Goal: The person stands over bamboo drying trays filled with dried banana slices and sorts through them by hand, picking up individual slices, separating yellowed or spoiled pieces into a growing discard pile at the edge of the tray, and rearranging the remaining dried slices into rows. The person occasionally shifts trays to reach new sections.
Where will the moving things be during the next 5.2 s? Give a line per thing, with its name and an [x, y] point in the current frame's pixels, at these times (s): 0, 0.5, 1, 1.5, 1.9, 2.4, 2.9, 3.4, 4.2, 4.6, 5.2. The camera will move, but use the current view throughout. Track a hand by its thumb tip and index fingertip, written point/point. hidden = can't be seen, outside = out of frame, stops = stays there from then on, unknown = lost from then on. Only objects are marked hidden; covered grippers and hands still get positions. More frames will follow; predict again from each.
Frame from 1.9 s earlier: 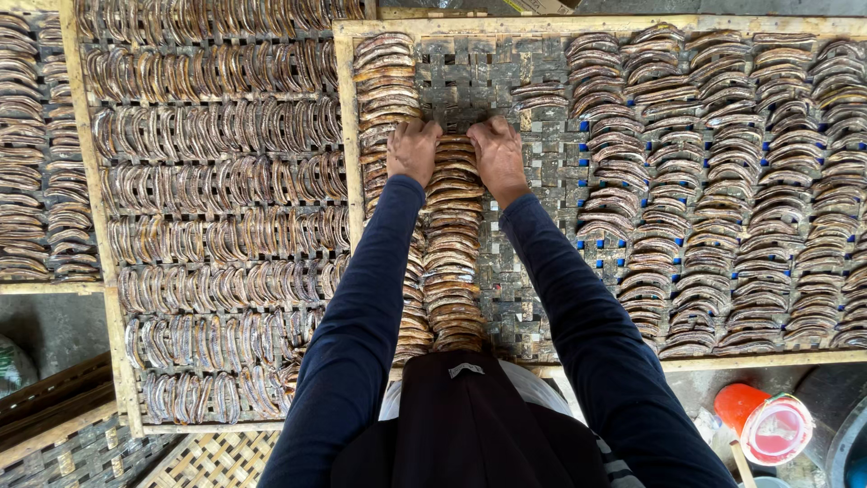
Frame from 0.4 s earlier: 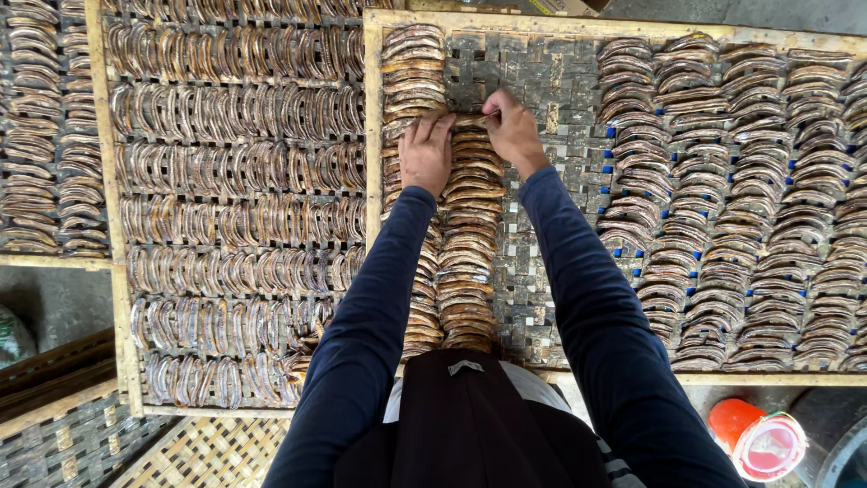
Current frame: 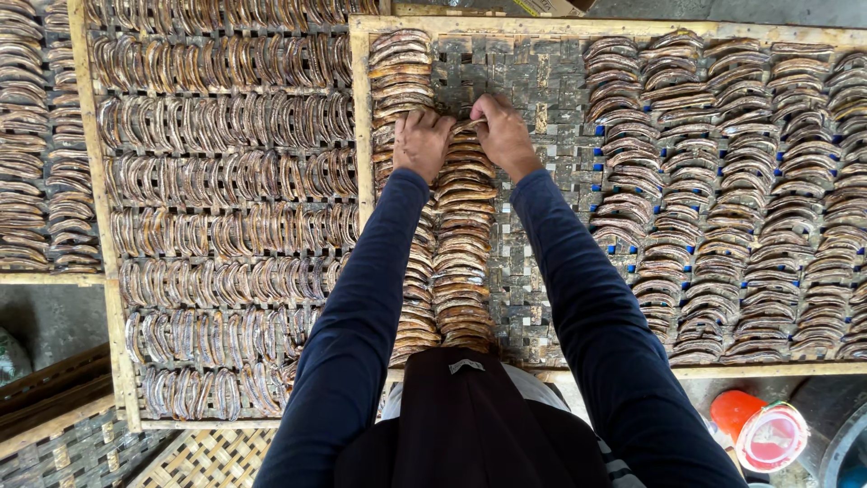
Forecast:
small bunch of curved dried banana slices: [616, 230] [616, 230] [616, 230] [616, 230] [616, 230] [616, 230] [620, 194] [615, 182] [626, 202] [620, 186] [632, 203]
left hand: [450, 132]/[452, 118] [437, 120]/[445, 109] [440, 124]/[445, 108] [443, 148]/[446, 133] [450, 259]/[453, 248] [484, 292]/[484, 279] [476, 290]/[478, 273] [480, 281]/[481, 266] [465, 274]/[463, 262] stops
right hand: [478, 122]/[476, 112] [476, 118]/[476, 111] [490, 132]/[479, 120] [584, 233]/[586, 225] [621, 264]/[623, 257] [609, 200]/[620, 176] [591, 158]/[615, 126] [576, 173]/[595, 145] [590, 180]/[598, 170] [580, 179]/[597, 138] [618, 172]/[620, 169]

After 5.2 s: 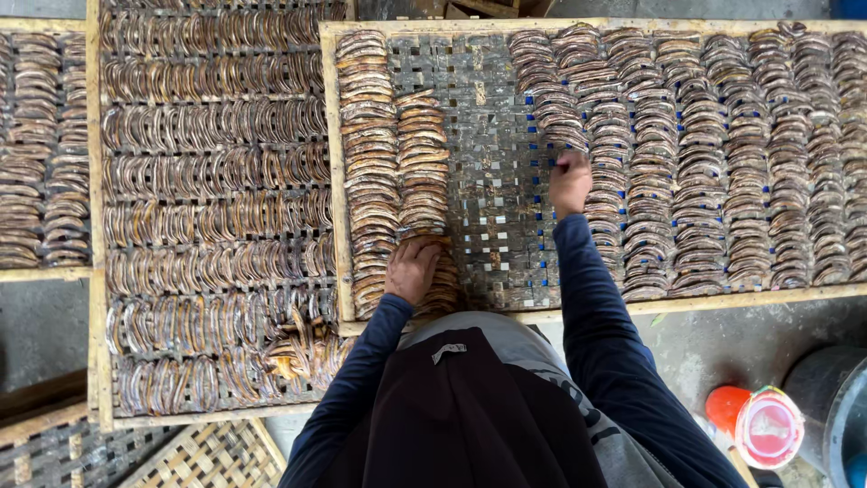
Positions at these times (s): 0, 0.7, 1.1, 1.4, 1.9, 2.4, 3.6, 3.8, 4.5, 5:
small bunch of curved dried banana slices: [568, 161] [468, 147] [405, 94] [403, 75] [408, 81] [408, 81] [418, 77] stops
bunch of brown dried banana slices: [528, 43] [528, 43] [528, 43] [528, 43] [528, 43] [528, 43] [531, 54] [528, 55] [533, 61] [578, 49]
left hand: [436, 255]/[436, 248] [422, 193]/[422, 185] [401, 107]/[395, 103] [415, 112]/[391, 83] [413, 118]/[391, 87] [401, 111]/[386, 83] [402, 118]/[403, 112] [400, 118]/[402, 111] [407, 117]/[407, 110] [408, 114]/[410, 108]
right hand: [560, 154]/[561, 149] [487, 155]/[491, 145] [425, 110]/[425, 102] [423, 99]/[422, 89] [423, 112]/[427, 102] [425, 104]/[421, 97] [505, 92]/[517, 71] [509, 82]/[509, 63] [514, 96]/[521, 85] [564, 79]/[563, 75]

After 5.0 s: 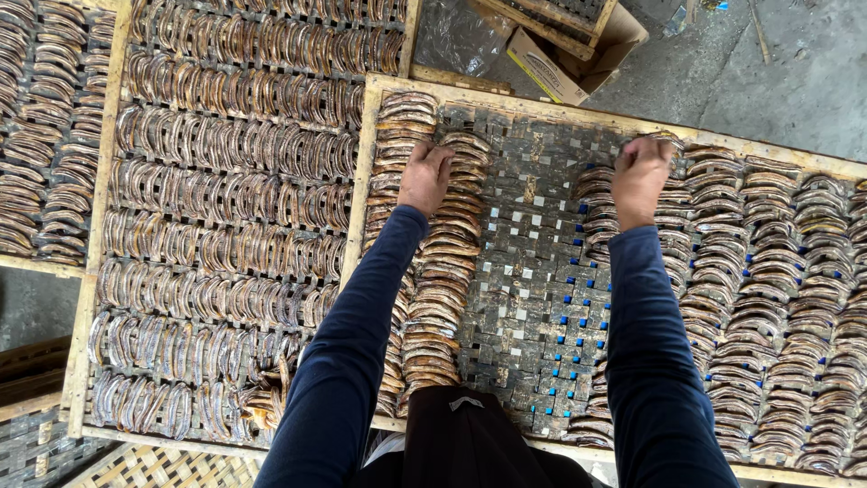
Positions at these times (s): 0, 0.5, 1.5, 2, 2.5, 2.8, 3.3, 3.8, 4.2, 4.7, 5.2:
bunch of brown dried banana slices: [653, 142] [468, 114] [490, 115] [467, 112] [457, 110] [460, 108] [465, 118] stops
dark curved dried banana slice: [597, 172] [597, 172] [597, 172] [597, 172] [597, 172] [597, 172] [582, 175] [623, 166] [449, 105] [465, 109] [463, 102]
left hand: [447, 159]/[450, 152] [424, 151]/[425, 143] [452, 134]/[447, 123] [449, 133]/[449, 116] [437, 122]/[439, 101] [438, 129]/[441, 112] [436, 107]/[430, 98] [466, 137]/[463, 107] [426, 139]/[424, 114] [455, 138]/[451, 105] [398, 145]/[397, 128]
right hand: [628, 154]/[627, 150] [482, 117]/[486, 113] [501, 131]/[506, 109] [482, 112]/[483, 107] [474, 121]/[456, 109] [472, 121]/[459, 105] [565, 182]/[582, 175] [611, 166]/[622, 166] [459, 105]/[457, 99] [492, 127]/[477, 111] [648, 328]/[653, 318]

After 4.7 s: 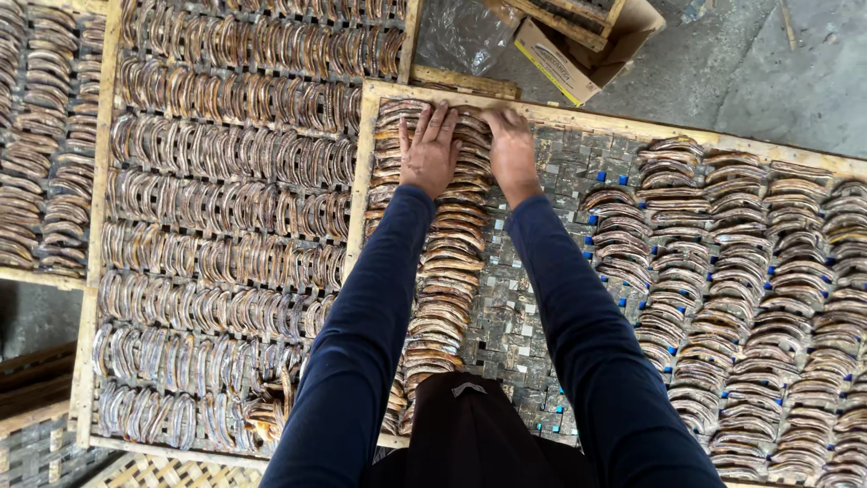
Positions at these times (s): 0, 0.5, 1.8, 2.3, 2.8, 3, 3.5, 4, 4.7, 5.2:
tangled bunch of yellow and brown banana slices: [268, 409] [268, 409] [268, 409] [287, 378] [298, 371] [301, 368] [303, 365] [269, 384] [259, 372] [568, 328]
left hand: [459, 139]/[454, 105] [400, 150]/[398, 131] [354, 388]/[333, 387] [341, 358]/[275, 344] [347, 367]/[304, 334] [345, 361]/[309, 332] [339, 354]/[315, 339] [265, 368]/[251, 356] [252, 383]/[242, 354] [560, 318]/[569, 290]
right hand: [497, 128]/[481, 111] [661, 334]/[666, 324] [593, 337]/[595, 317] [617, 328]/[621, 310] [584, 338]/[590, 322] [574, 334]/[580, 319] [570, 329]/[577, 317] [576, 328]/[581, 316] [582, 339]/[586, 324] [663, 381]/[671, 373]

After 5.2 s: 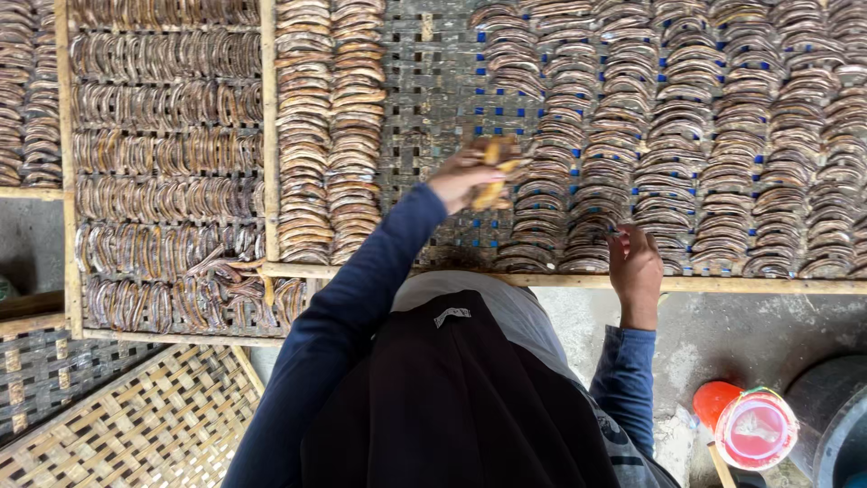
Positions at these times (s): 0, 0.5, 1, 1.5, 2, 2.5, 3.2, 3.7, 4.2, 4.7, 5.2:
tangled bunch of yellow and brown banana slices: [493, 171] [585, 190] [574, 188] stops
handful of dark banana slice scraps: [224, 271] [224, 271] [224, 271] [244, 270] [263, 273] [275, 260] [281, 278] [280, 273] [290, 271] stops
left hand: [495, 178]/[505, 156] [616, 154]/[604, 128] [233, 288]/[224, 290] [259, 270]/[229, 242] [292, 263]/[272, 266] [317, 252]/[279, 241] [318, 259]/[258, 279] [339, 277]/[285, 242] [346, 289]/[313, 251] [336, 270]/[298, 244] [308, 266]/[293, 256]
right hand: [614, 238]/[621, 228] [622, 254]/[628, 244] [599, 201]/[603, 198] [561, 187]/[564, 182] [566, 226]/[568, 220] [547, 201]/[551, 200] [537, 205]/[539, 198] [535, 212]/[536, 201] [532, 212]/[534, 201] stops

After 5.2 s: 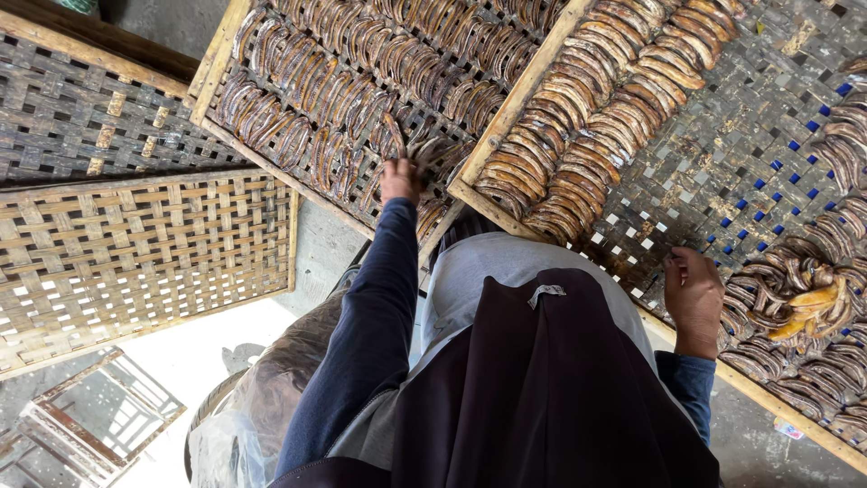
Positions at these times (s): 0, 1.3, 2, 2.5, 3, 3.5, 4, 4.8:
handful of dark banana slice scraps: [406, 163] [345, 167] [416, 126] [741, 245] [842, 337] [846, 359] [846, 359] hidden
left hand: [418, 171]/[410, 152] [360, 163]/[346, 158] [410, 128]/[399, 116] [695, 244]/[688, 226] [812, 360]/[805, 319] [651, 230]/[669, 213] [572, 247]/[592, 207] [582, 258]/[600, 216]
right hand: [668, 260]/[677, 252] [672, 258]/[679, 248] [675, 257]/[687, 247] [738, 346]/[748, 343] [717, 386]/[728, 384] [754, 333]/[764, 331] [732, 126]/[779, 87] [747, 130]/[770, 103]

